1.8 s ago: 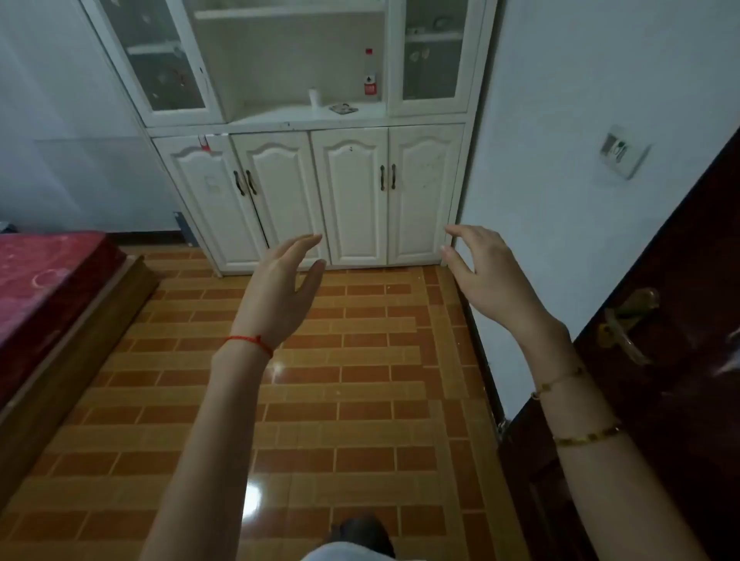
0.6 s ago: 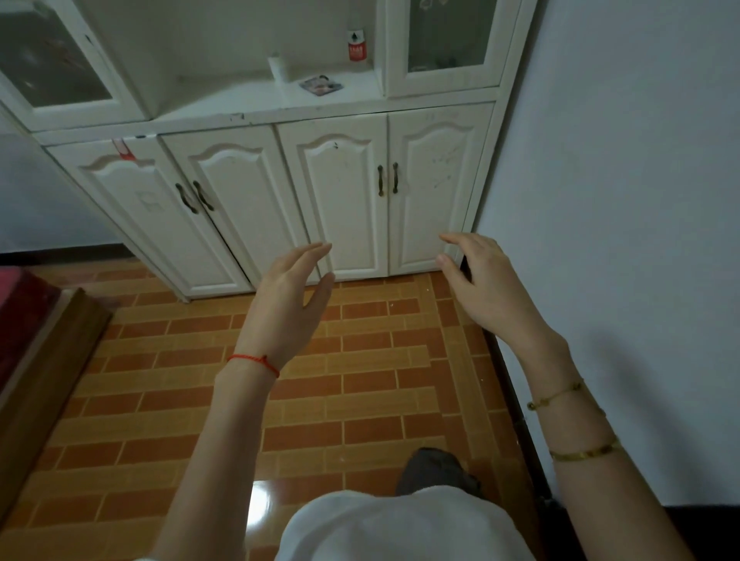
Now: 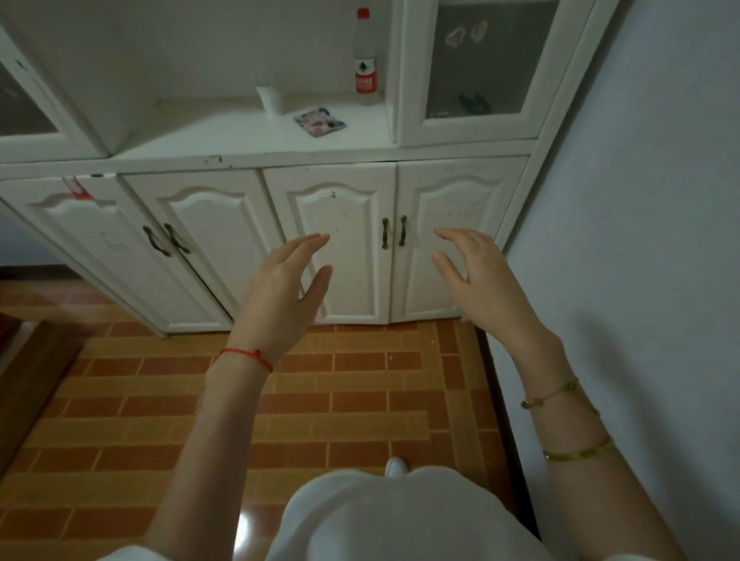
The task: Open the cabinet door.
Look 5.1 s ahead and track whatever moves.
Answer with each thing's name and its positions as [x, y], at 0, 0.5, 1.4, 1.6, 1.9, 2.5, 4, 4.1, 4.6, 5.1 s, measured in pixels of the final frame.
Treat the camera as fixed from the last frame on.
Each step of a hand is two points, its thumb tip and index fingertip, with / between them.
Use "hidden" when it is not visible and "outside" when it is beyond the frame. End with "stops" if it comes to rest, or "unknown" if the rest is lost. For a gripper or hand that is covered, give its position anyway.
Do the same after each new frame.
white glass-paneled cabinet door: [486, 67] [486, 67] [486, 67] [486, 67] [486, 67] [486, 67] outside outside outside outside
left hand: [327, 268]/[326, 237] [332, 173]/[331, 152] [347, 108]/[351, 92] [357, 75]/[361, 57] outside outside outside outside outside outside
right hand: [437, 252]/[437, 228] [404, 164]/[406, 152] [394, 111]/[401, 101] [399, 72]/[406, 59] outside outside outside outside outside outside

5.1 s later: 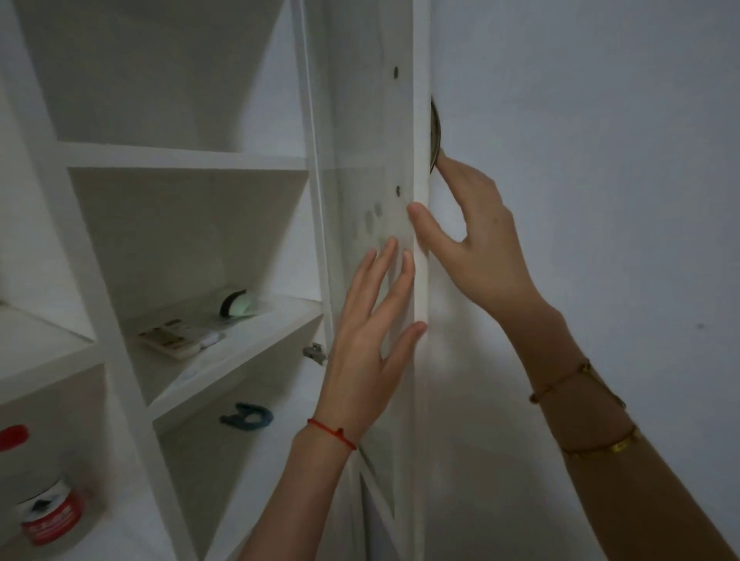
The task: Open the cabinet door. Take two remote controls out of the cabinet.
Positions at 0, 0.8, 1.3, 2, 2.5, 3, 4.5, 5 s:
white glass-paneled cabinet door: [372, 237] [409, 226] [411, 224] [377, 287] stops
TV remote with colored buttons: [165, 342] [165, 342] [165, 342] [165, 342] [165, 342] [165, 342] [238, 361] [279, 451]
white air-conditioner remote with screen: [194, 334] [194, 334] [194, 334] [194, 334] [194, 334] [194, 334] [264, 341] [296, 423]
left hand: [421, 319]/[402, 254] [507, 278]/[500, 233] [506, 276]/[502, 234] [415, 289]/[399, 250] [271, 338]/[249, 303] [178, 342]/[153, 359] [264, 373]/[248, 371] [314, 463]/[290, 462]
right hand: [418, 200]/[435, 148] [525, 190]/[525, 159] [530, 188]/[532, 160] [446, 241]/[446, 207] [303, 291]/[297, 271] [211, 322]/[220, 328] [283, 356]/[276, 351] [326, 439]/[313, 430]

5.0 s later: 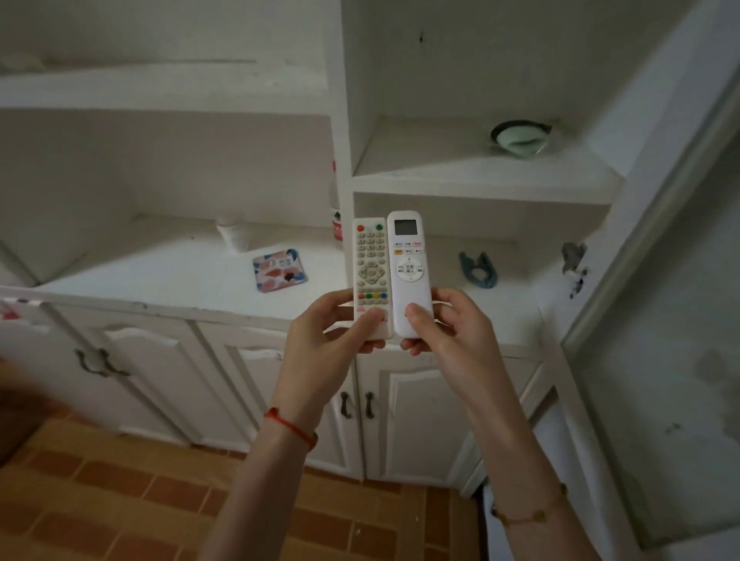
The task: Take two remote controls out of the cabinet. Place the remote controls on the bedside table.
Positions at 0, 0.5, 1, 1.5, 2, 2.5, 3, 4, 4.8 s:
TV remote with colored buttons: [371, 276] [258, 346] [58, 485] outside outside hidden hidden hidden hidden
white air-conditioner remote with screen: [409, 273] [309, 332] [130, 436] outside outside hidden hidden hidden hidden
left hand: [377, 311]/[369, 293] [272, 383]/[265, 365] [92, 514]/[73, 502] outside outside unknown
right hand: [409, 308]/[416, 294] [314, 365]/[323, 348] [148, 468]/[162, 442] outside outside unknown

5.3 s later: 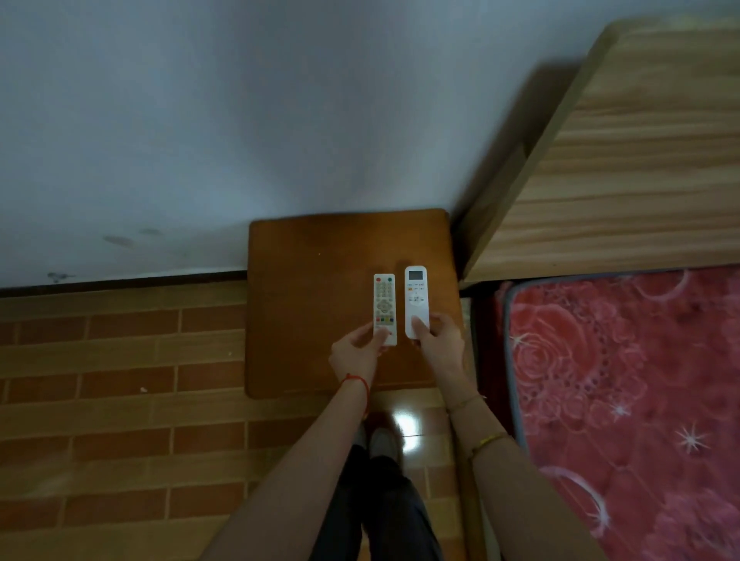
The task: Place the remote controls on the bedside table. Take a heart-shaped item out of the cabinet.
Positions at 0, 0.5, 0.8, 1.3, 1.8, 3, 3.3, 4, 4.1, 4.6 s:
left hand: [386, 333]/[375, 325] [390, 326]/[379, 319] [392, 326]/[379, 316] [380, 325]/[366, 313] [279, 353]/[274, 322] unknown
right hand: [415, 319]/[427, 314] [409, 324]/[416, 316] [410, 324]/[421, 311] [411, 325]/[419, 313] [382, 327]/[391, 296] outside unknown

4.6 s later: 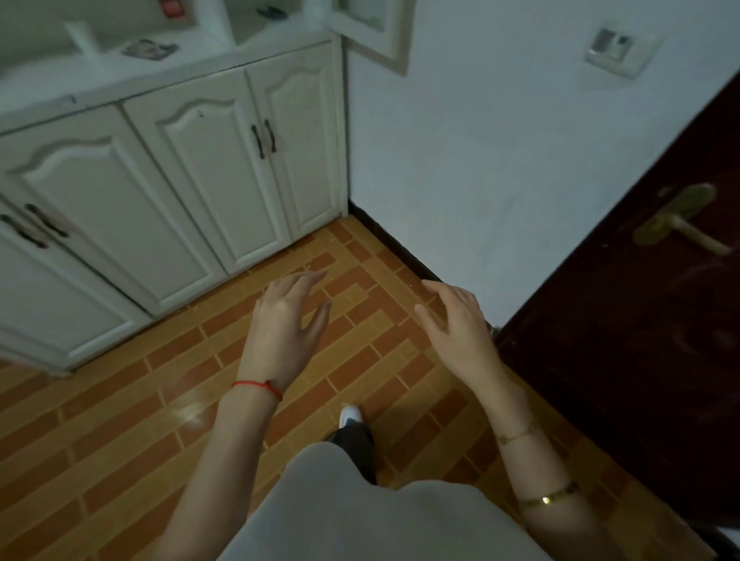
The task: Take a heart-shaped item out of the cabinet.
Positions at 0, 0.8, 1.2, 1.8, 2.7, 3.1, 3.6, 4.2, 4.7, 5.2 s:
left hand: [329, 301]/[324, 272] [291, 115]/[287, 101] [287, 83]/[281, 71] [282, 18]/[275, 5] outside outside outside outside outside outside
right hand: [418, 303]/[423, 279] [346, 114]/[349, 107] [332, 87]/[332, 79] [315, 12]/[311, 5] outside outside outside outside outside outside

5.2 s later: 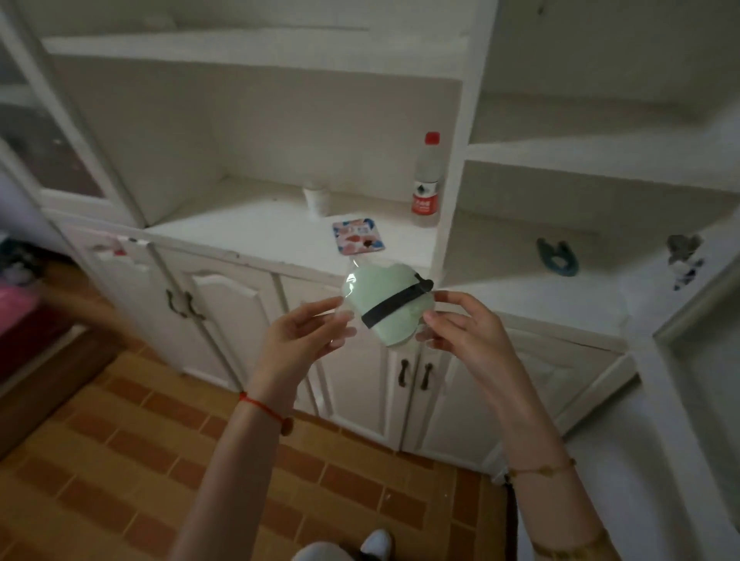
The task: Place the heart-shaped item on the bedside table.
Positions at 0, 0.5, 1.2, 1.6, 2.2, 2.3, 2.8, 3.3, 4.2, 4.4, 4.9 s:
mint-green heart-shaped item in clear wrapper: [388, 301] [211, 381] outside outside outside outside hidden hidden hidden hidden hidden
left hand: [346, 319]/[343, 300] [150, 424]/[148, 398] outside outside outside outside unknown
right hand: [423, 315]/[427, 297] [249, 380]/[249, 359] outside outside outside outside unknown

